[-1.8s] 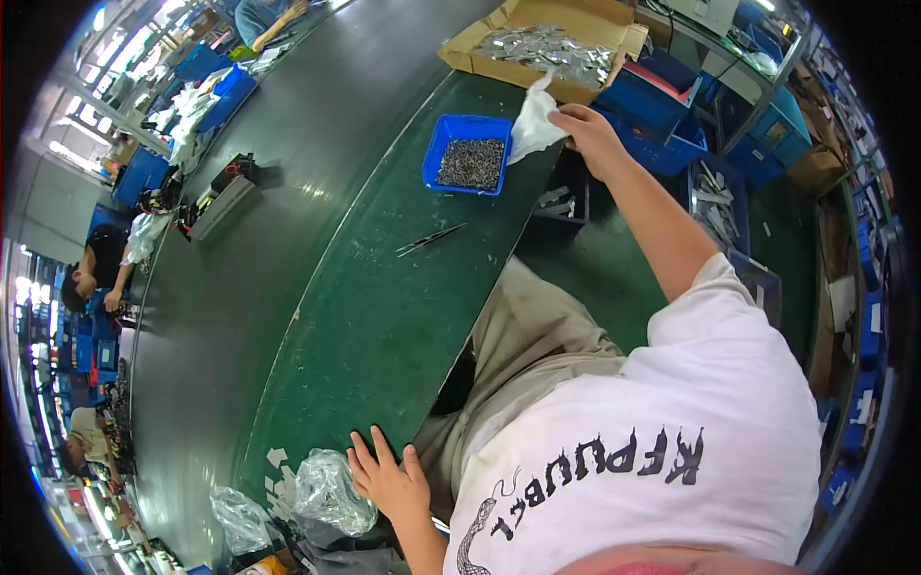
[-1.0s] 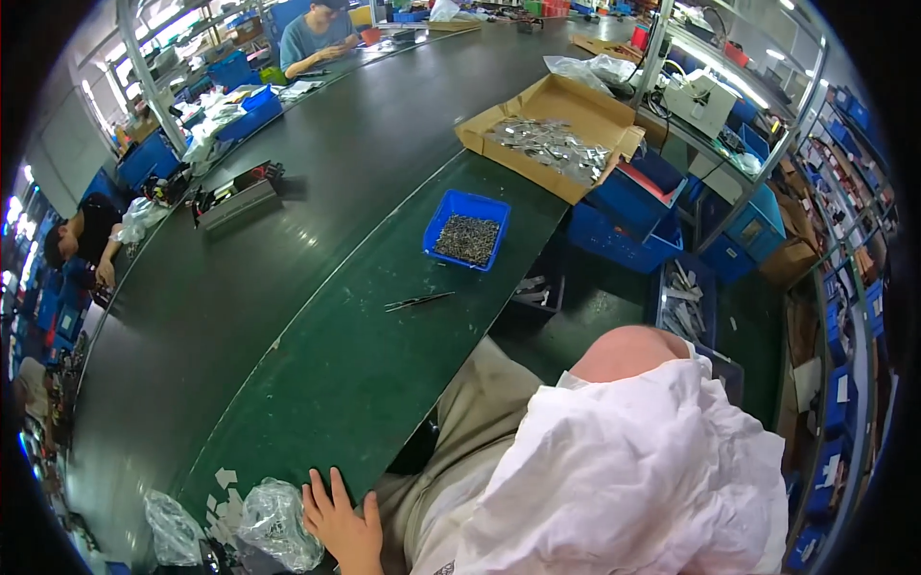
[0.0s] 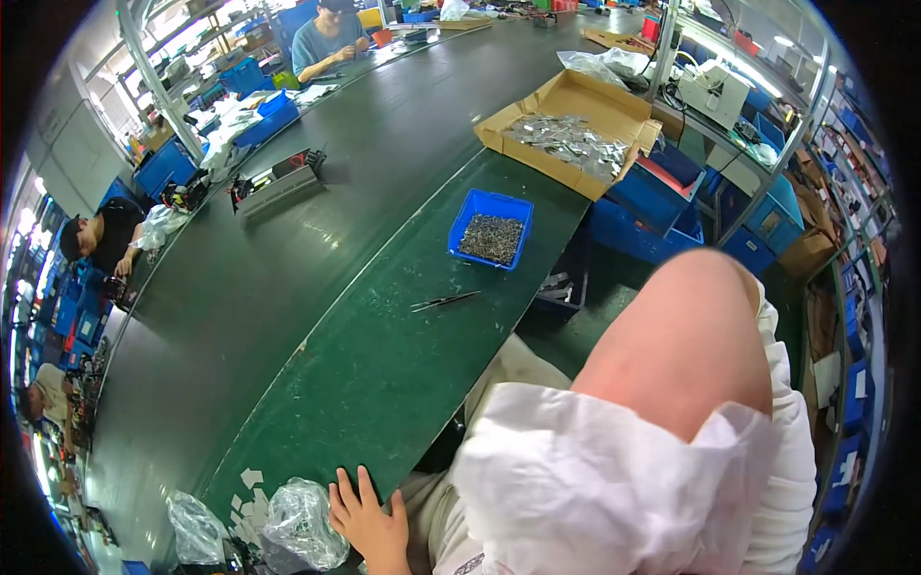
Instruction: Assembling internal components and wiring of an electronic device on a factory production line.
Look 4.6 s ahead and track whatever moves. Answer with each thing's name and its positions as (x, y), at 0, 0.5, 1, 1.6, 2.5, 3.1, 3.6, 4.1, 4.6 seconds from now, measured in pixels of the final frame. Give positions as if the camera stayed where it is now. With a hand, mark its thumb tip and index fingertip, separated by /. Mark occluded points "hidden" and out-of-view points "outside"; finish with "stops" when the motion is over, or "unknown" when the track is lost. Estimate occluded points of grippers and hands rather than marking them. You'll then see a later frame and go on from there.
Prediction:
white tissue: (604, 489) (569, 535) (519, 560) (445, 552) (392, 551) outside outside outside outside
left hand: (396, 497)/(359, 472) (384, 505)/(349, 479) (382, 501)/(348, 475) (371, 505)/(338, 478) (359, 502)/(330, 476) (356, 512)/(326, 484) (349, 521)/(317, 491) (343, 525)/(311, 497) (339, 529)/(308, 499)
right hand: (791, 421)/(786, 413) (642, 546)/(640, 526) outside/(599, 521) outside/(529, 531) outside/(459, 545) outside outside outside outside

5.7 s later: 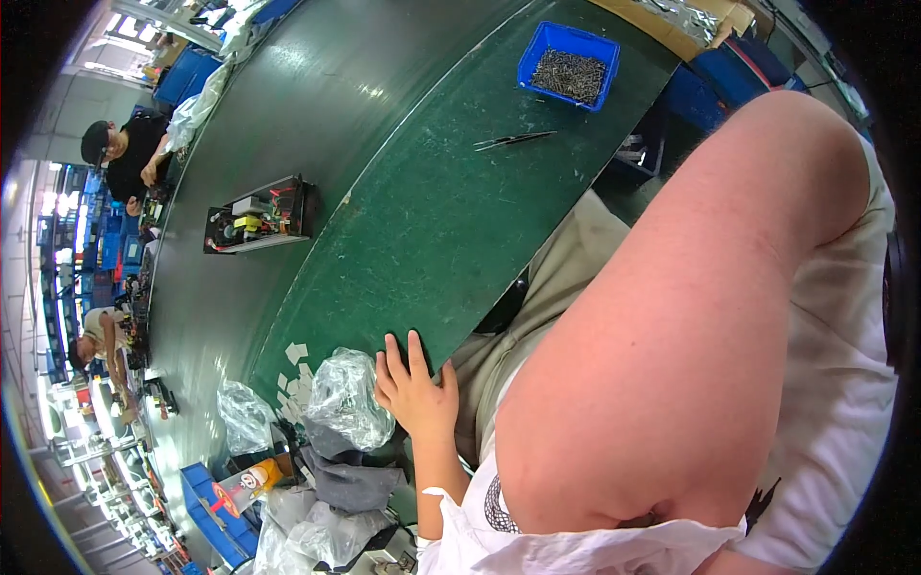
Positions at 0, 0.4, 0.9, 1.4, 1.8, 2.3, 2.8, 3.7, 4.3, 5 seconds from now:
white tissue: (590, 552) (561, 565) (501, 566) (409, 336) (454, 325) (440, 320) (615, 30) (566, 126) stops
open inverter chassis with circuit board: (256, 217) (256, 217) (256, 217) (256, 217) (256, 217) (256, 217) (256, 217) (270, 200) (258, 225) (294, 411)
left hand: (442, 365)/(410, 333) (436, 369)/(404, 340) (427, 373)/(395, 345) (422, 380)/(390, 353) (419, 386)/(386, 358) (409, 391)/(377, 365) unknown
right hand: (580, 515)/(572, 508) (548, 526)/(541, 522) (490, 525)/(491, 527) (478, 250)/(425, 267) (466, 250)/(435, 258) (458, 268)/(415, 253) (631, 45)/(621, 41) (432, 326)/(455, 326) (424, 317)/(447, 320) (445, 305)/(465, 313)

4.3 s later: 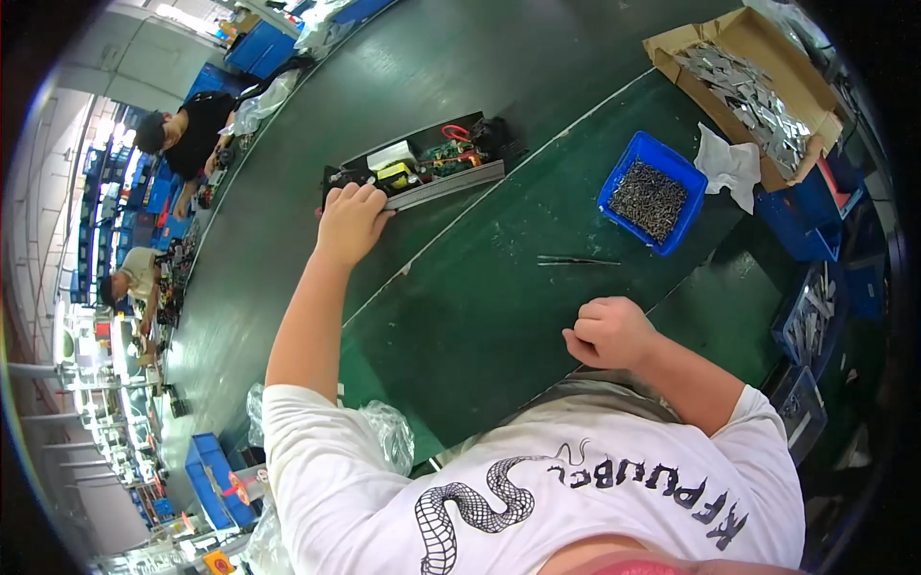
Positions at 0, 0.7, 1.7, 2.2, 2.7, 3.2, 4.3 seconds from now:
open inverter chassis with circuit board: (417, 164) (455, 389) (542, 395) (517, 385) (473, 383) (431, 398) (427, 383)
left hand: (389, 213)/(375, 206) (467, 420)/(454, 421) (460, 433)/(439, 424) (433, 433)/(415, 429) (377, 453)/(351, 437) (367, 410)/(380, 383) (373, 419)/(370, 394)
right hand: (568, 336)/(598, 342) (610, 322)/(629, 335) (656, 362)/(657, 363) (654, 407)/(655, 405) (686, 325)/(689, 322) (494, 428)/(496, 423) (530, 380)/(527, 396)

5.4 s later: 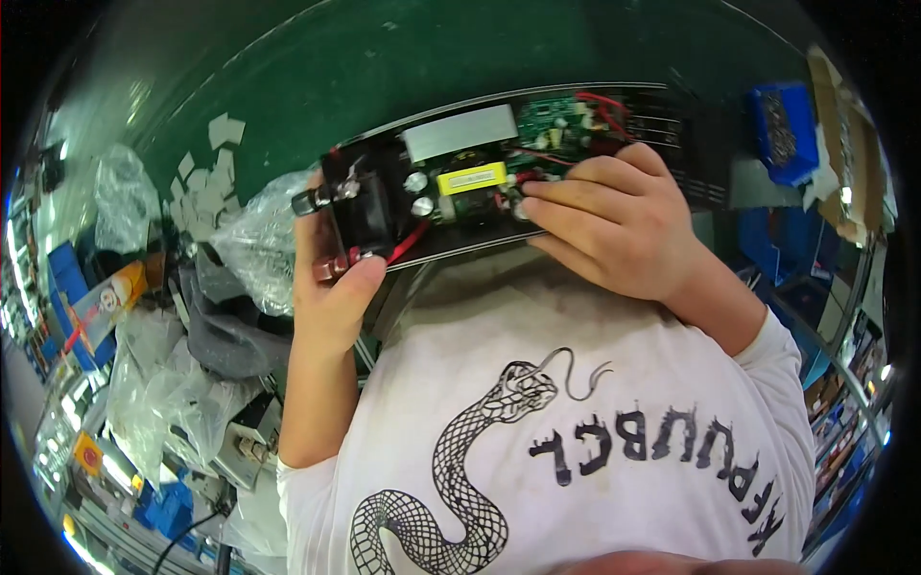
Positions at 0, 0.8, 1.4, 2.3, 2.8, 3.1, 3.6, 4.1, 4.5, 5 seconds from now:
open inverter chassis with circuit board: (504, 170) (523, 149) (538, 162) (519, 173) (485, 194) (486, 199) (485, 183) (484, 177) (491, 183) (504, 175)
left hand: (373, 263)/(320, 174) (447, 233)/(463, 209) (458, 250)/(467, 223) (559, 333)/(572, 321) (500, 218)/(498, 215) (498, 212)/(500, 210) (509, 210)/(504, 208) (511, 211)/(506, 210) (510, 210)/(498, 224) (507, 201)/(510, 189)
right hand: (542, 238)/(526, 208) (761, 89)/(762, 86) (775, 100)/(780, 112) (571, 337)/(578, 323) (575, 221)/(583, 213) (578, 221)/(580, 215) (569, 225)/(566, 215) (572, 227)/(568, 219) (590, 229)/(601, 237) (591, 193)/(600, 185)

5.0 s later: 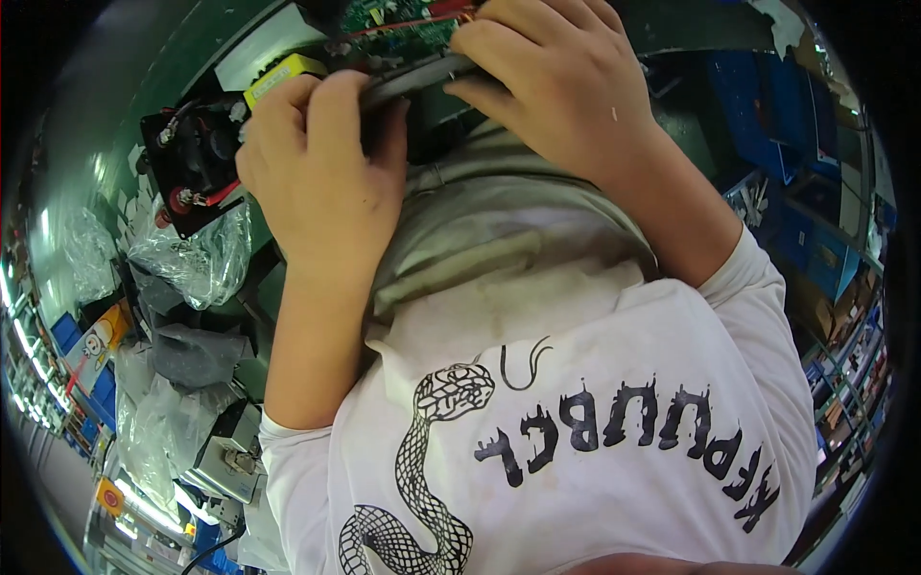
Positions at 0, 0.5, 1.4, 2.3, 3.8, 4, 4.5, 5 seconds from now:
open inverter chassis with circuit board: (353, 69) (352, 54) (342, 43) (307, 40) (307, 40) (307, 40) (292, 60) (293, 57)
left hand: (389, 105)/(365, 81) (387, 137)/(376, 115) (391, 108)/(391, 69) (258, 220)/(235, 191) (377, 223)/(365, 214) (348, 205)/(337, 197) (294, 191)/(276, 189) (302, 197)/(286, 196)
right hand: (479, 54)/(476, 34) (490, 110)/(488, 71) (475, 66)/(452, 46) (499, 46)/outside (394, 209)/(397, 199) (377, 183)/(374, 170) (347, 126)/(349, 120) (345, 127)/(346, 118)

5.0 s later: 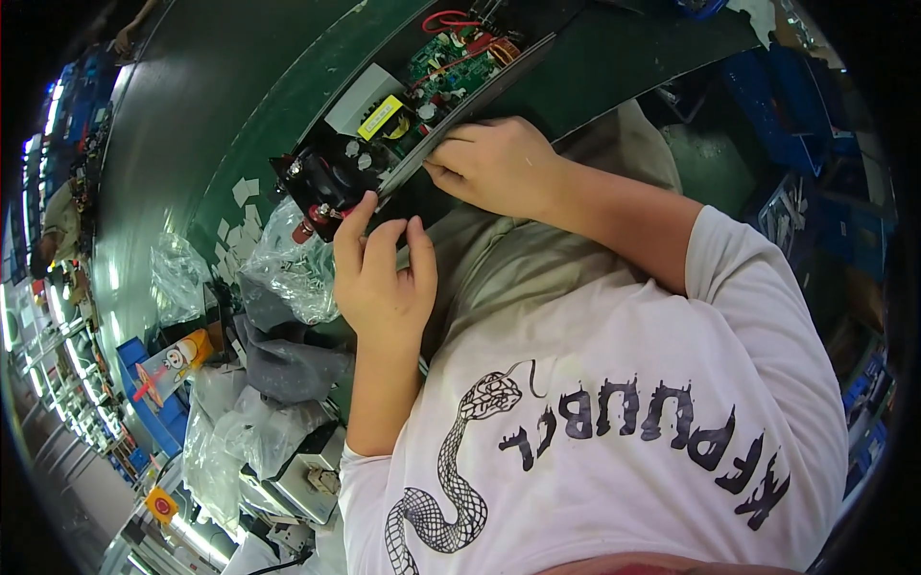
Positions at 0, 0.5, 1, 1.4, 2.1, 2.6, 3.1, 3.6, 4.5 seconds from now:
open inverter chassis with circuit board: (406, 108) (398, 95) (383, 47) outside outside outside outside outside hidden
left hand: (412, 224)/(400, 221) (434, 217)/(418, 222) (427, 205)/(408, 188) (432, 196)/(411, 182) (428, 191)/(414, 184) (419, 193)/(408, 186) (416, 195)/(406, 187) (431, 175)/(423, 166) (394, 168)/(388, 163)
right hand: (440, 170)/(442, 162) (442, 159)/(427, 148) (414, 100)/(400, 93) (323, 1)/outside outside outside outside outside outside

